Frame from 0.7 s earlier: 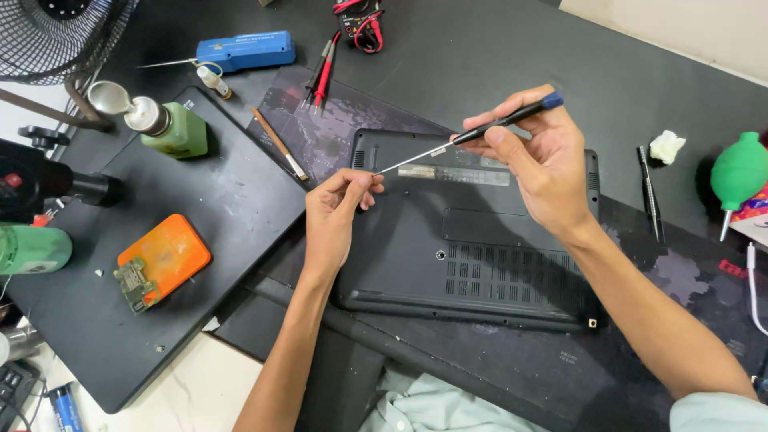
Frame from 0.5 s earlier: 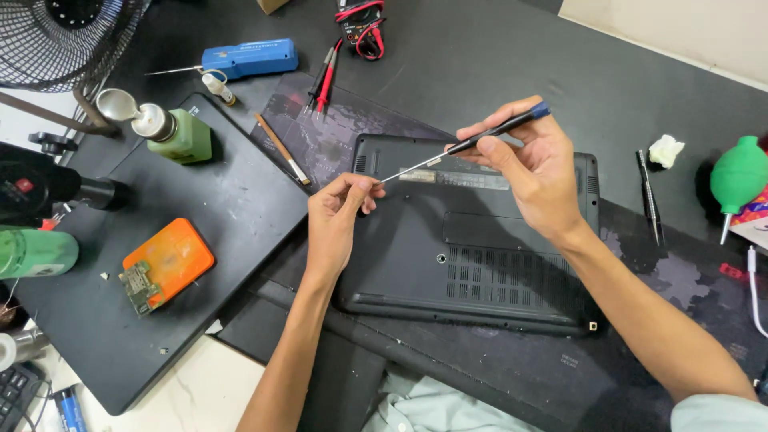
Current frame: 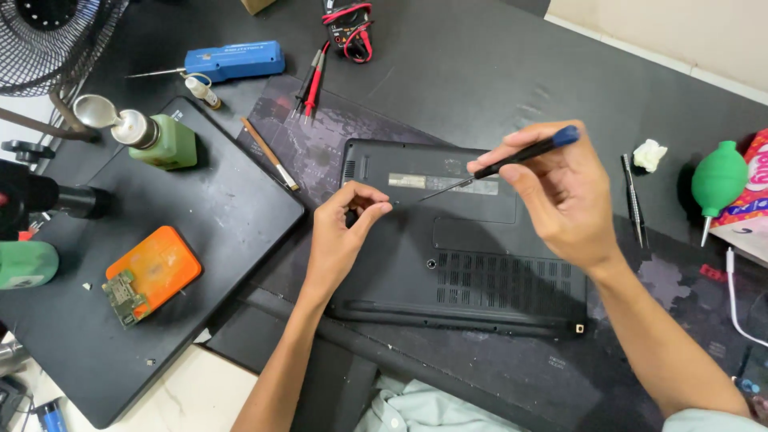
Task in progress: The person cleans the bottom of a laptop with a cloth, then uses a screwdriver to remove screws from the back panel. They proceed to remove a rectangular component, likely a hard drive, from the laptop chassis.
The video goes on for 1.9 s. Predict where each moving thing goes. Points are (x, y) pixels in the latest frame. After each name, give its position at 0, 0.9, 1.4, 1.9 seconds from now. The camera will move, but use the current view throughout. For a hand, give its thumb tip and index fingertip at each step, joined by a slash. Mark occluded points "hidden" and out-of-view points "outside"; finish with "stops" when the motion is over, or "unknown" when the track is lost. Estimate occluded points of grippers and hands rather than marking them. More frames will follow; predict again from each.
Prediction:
black screwdriver with blue cap: (492, 169) (473, 158) stops
left hand: (385, 205)/(383, 199) (391, 209)/(378, 208) (379, 201)/(363, 205) (371, 200)/(357, 202)
right hand: (508, 164)/(517, 140) (487, 154)/(500, 134) (501, 156)/(516, 139) (498, 153)/(507, 134)

